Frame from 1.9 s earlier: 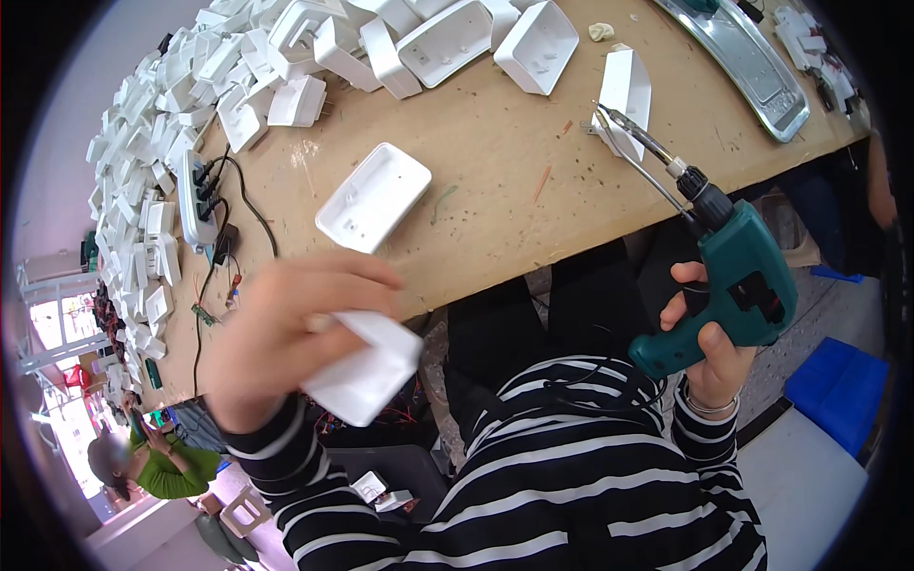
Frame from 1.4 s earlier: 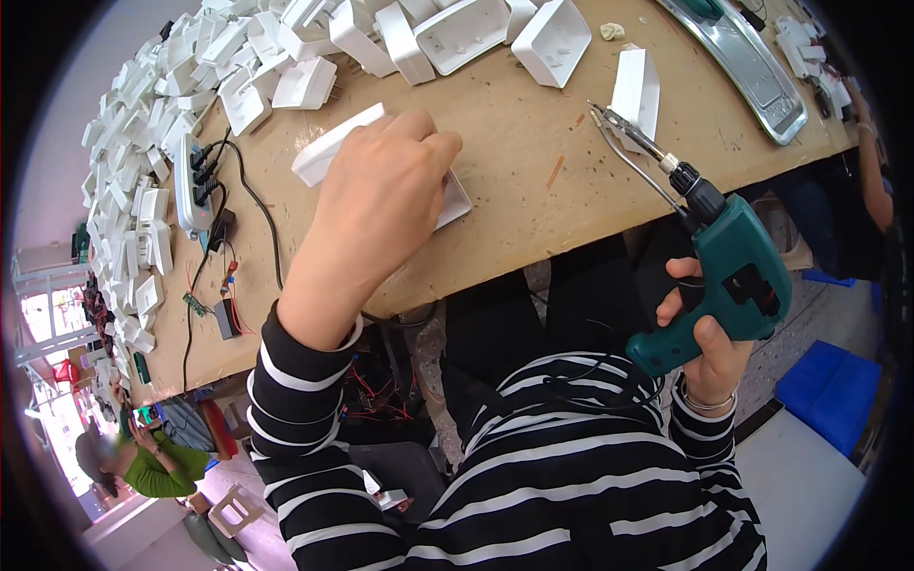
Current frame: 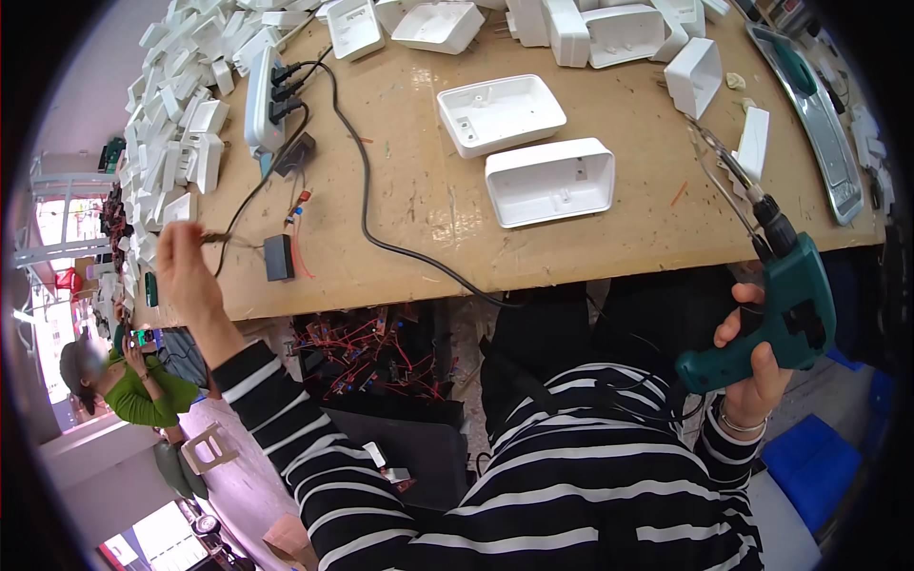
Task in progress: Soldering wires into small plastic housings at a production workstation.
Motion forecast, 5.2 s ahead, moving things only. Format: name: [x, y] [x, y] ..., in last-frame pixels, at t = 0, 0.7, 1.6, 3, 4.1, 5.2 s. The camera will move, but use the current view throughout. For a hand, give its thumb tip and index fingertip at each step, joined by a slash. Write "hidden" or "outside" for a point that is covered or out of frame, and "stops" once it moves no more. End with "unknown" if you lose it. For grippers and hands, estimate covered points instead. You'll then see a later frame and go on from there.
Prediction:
green soldering gun: [788, 297] [690, 202] [681, 198] [724, 339] [732, 305] [731, 303]
white plastic housing: [550, 183] [550, 183] [550, 183] [559, 163] stops
circuit board with red wires and black box: [271, 256] [528, 242] [564, 263] [578, 251] stops
left hand: [176, 225]/[181, 217] [541, 242]/[551, 224] [566, 266]/[568, 250] [548, 182]/[545, 171] stops
right hand: [764, 346]/[770, 270] [702, 228]/[646, 161] [684, 218]/[642, 155] [677, 401]/[689, 323] [677, 376]/[709, 281] [677, 366]/[708, 298]

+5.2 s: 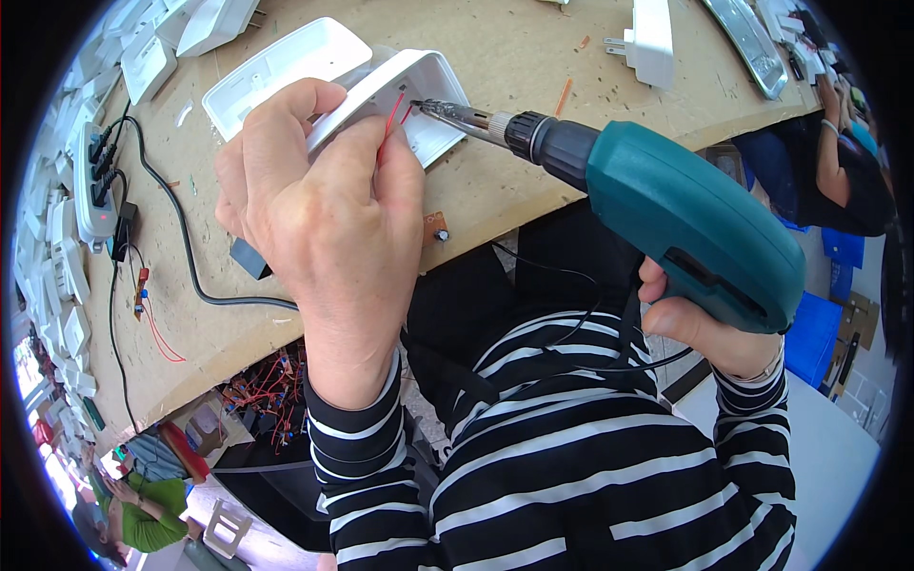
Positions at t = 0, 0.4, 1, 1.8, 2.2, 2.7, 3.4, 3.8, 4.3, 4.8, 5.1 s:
green soldering gun: [683, 226] [684, 223] [684, 227] [699, 232] [712, 242] [724, 256] [736, 251] [732, 250] [708, 241] [693, 228] [691, 218]
circuit board with red wires and black box: [433, 227] [435, 226] [435, 226] [434, 227] [434, 227] [436, 226] [435, 229] [439, 236] [435, 209] stops
right hand: [630, 327]/[647, 225] [626, 324]/[646, 255] [626, 328]/[642, 256] [639, 340]/[657, 208] [646, 355]/[666, 205] [663, 366]/[678, 219] [680, 360]/[695, 215] [674, 366]/[691, 217] [643, 337]/[662, 228] [635, 322]/[650, 213] [638, 314]/[651, 213]

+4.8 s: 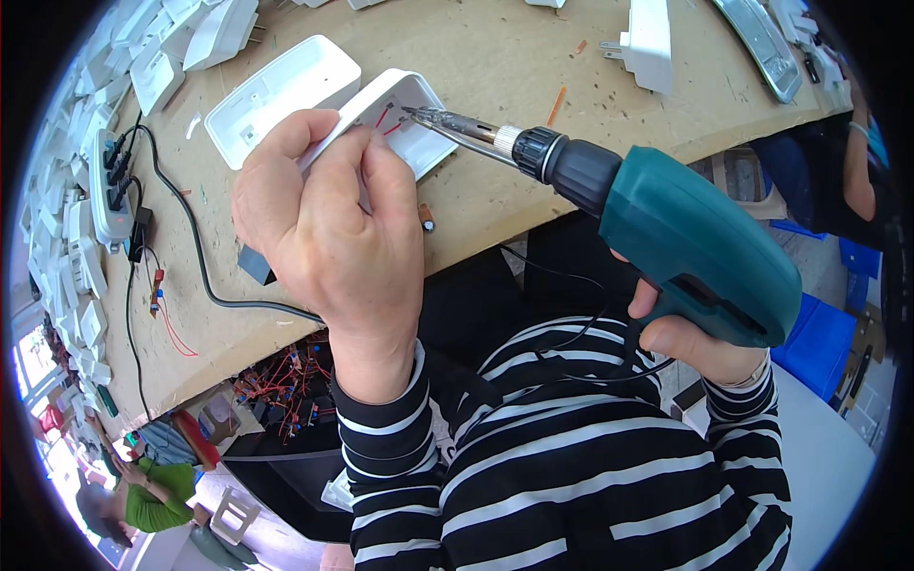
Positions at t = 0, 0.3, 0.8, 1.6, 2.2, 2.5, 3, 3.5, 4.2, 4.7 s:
green soldering gun: [688, 243] [685, 233] [679, 225] [675, 227] [683, 229] [681, 230] [679, 237] [736, 258] [843, 239] [818, 156]
white plastic housing: [380, 123] [381, 121] [382, 123] [383, 123] [383, 122] [382, 122] [383, 121] [384, 123] [261, 278] [270, 482]
circuit board with red wires and black box: [426, 217] [426, 216] [425, 217] [427, 217] [428, 218] [427, 217] [427, 216] [427, 219] [302, 343] [301, 499]
left hand: [368, 143]/[365, 136] [367, 137]/[360, 130] [375, 143]/[370, 135] [375, 144]/[371, 130] [368, 136]/[363, 128] [372, 145]/[368, 131] [372, 145]/[371, 135] [372, 147]/[368, 135] [240, 308]/[199, 282] [267, 492]/[249, 485]
right hand: [623, 337]/[644, 226] [625, 331]/[644, 226] [612, 328]/[632, 230] [610, 332]/[631, 217] [618, 327]/[633, 245] [613, 333]/[631, 240] [614, 337]/[635, 231] [679, 372]/[684, 206] [823, 309]/[814, 197] [811, 216]/[774, 129]

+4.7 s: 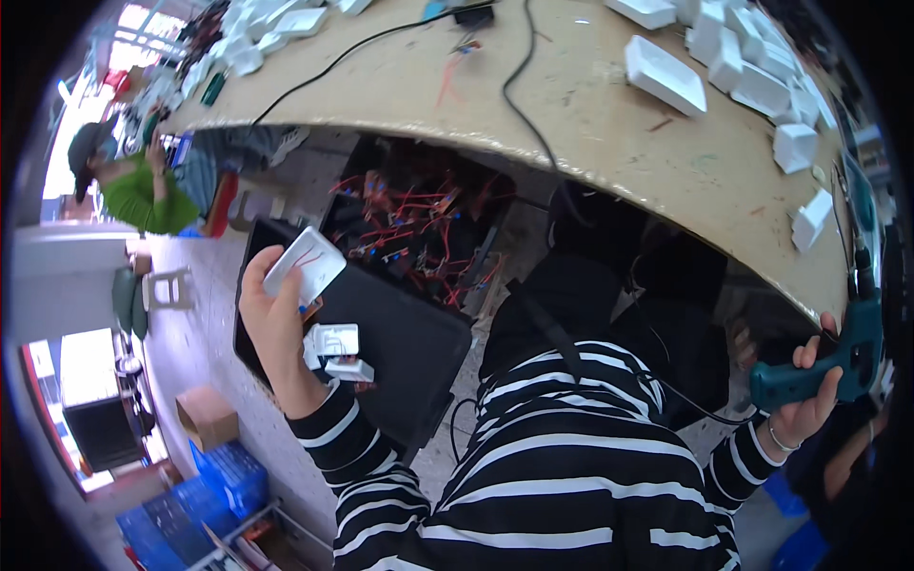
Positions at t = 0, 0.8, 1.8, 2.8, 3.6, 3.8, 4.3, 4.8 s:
green soldering gun: [854, 343] [841, 354] [831, 353] [835, 339] [801, 240] [793, 224] [795, 221] [781, 215]
white plastic housing: [665, 76] [665, 76] [693, 125] [720, 158] stops
circuit board with red wires and black box: [464, 50] [464, 50] [464, 50] [464, 50] [642, 119] [671, 175] [694, 194] [700, 229]
left hand: [292, 269]/[280, 249] [542, 118]/[545, 91] [664, 94]/[669, 57] [409, 66]/[438, 45] [618, 89]/[643, 79] [670, 178]/[696, 168] [691, 198]/[709, 187] [691, 224]/[700, 216]
right hand: [834, 373]/[838, 318] [822, 382]/[834, 328] [815, 378]/[820, 326] [815, 370]/[824, 312] [810, 259]/[783, 209] [797, 233]/[771, 191] [787, 227]/[776, 187] [720, 234]/[756, 181]

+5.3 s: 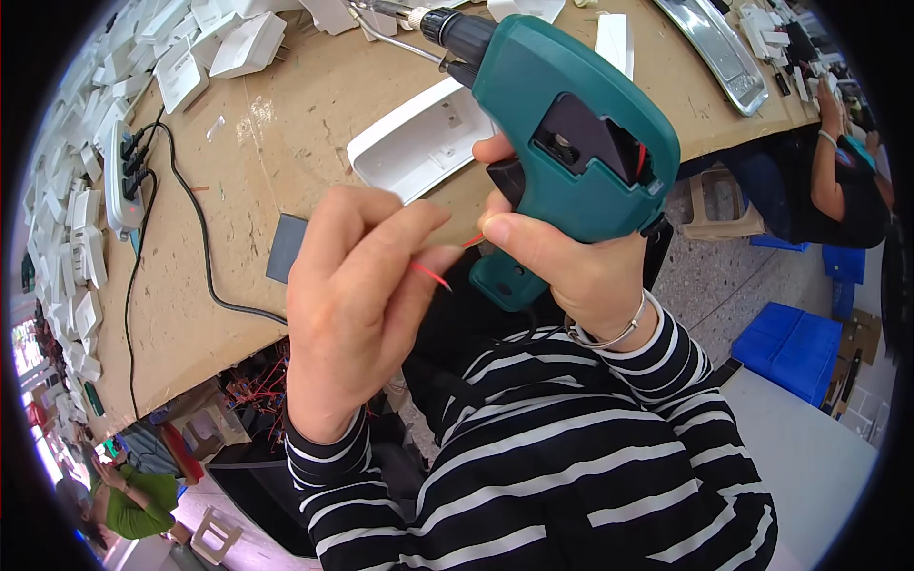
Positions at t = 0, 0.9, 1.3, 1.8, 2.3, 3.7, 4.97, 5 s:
green soldering gun: [571, 128] [704, 174] [718, 253] [692, 254] hidden [654, 242] [654, 250] [654, 250]
white plastic housing: [421, 140] [421, 140] [421, 140] [425, 129] [419, 125] stops
circuit board with red wires and black box: [426, 266] [442, 216] [450, 209] [432, 184] [430, 152] [436, 157] stops
left hand: [438, 247]/[433, 224] [450, 185]/[441, 176] [458, 184]/[447, 172] [436, 166]/[424, 155] [425, 145]/[416, 136] stops
right hand: [493, 227]/[495, 140] [636, 247]/[643, 136] [665, 319]/[664, 230] [645, 329]/[645, 243] unknown

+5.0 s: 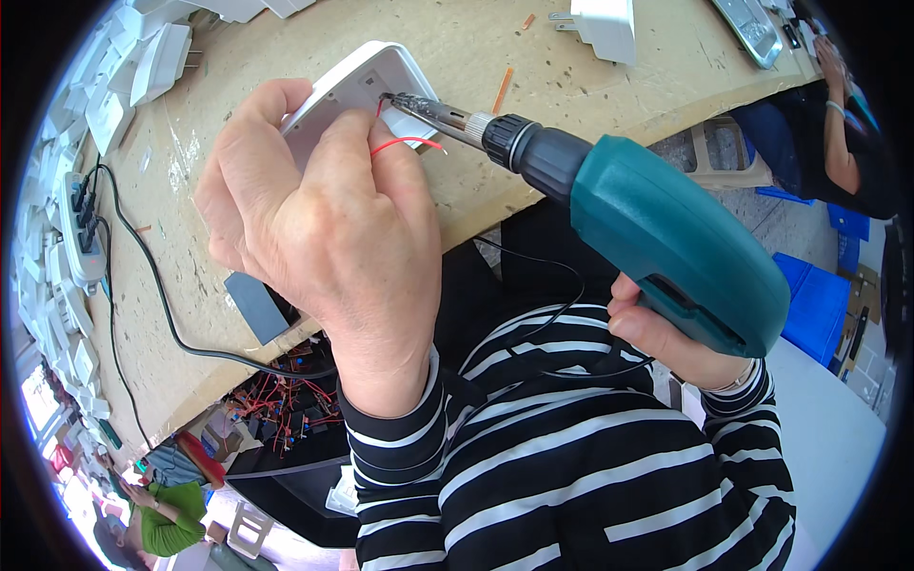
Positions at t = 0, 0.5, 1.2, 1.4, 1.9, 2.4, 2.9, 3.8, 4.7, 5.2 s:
green soldering gun: [671, 243] [676, 242] [680, 244] [684, 245] [696, 267] [748, 278] [742, 272] [690, 268] [670, 235] [658, 228]
circuit board with red wires and black box: [380, 146] [382, 143] [382, 142] [381, 142] [381, 147] [410, 148] [396, 121] [368, 114] stops
left hand: [364, 131]/[356, 119] [362, 134]/[351, 120] [365, 132]/[355, 118] [365, 132]/[355, 118] [368, 135]/[353, 117] [395, 164]/[380, 132] [390, 147]/[385, 123] [350, 133]/[348, 126] [352, 118]/[338, 118] [351, 115]/[335, 118]
right hand: [602, 326]/[623, 218] [601, 331]/[626, 222] [602, 331]/[634, 211] [606, 333]/[631, 233] [638, 342]/[656, 248] [669, 361]/[691, 247] [669, 356]/[673, 251] [614, 338]/[638, 236] [597, 311]/[618, 205] [593, 303]/[610, 203]

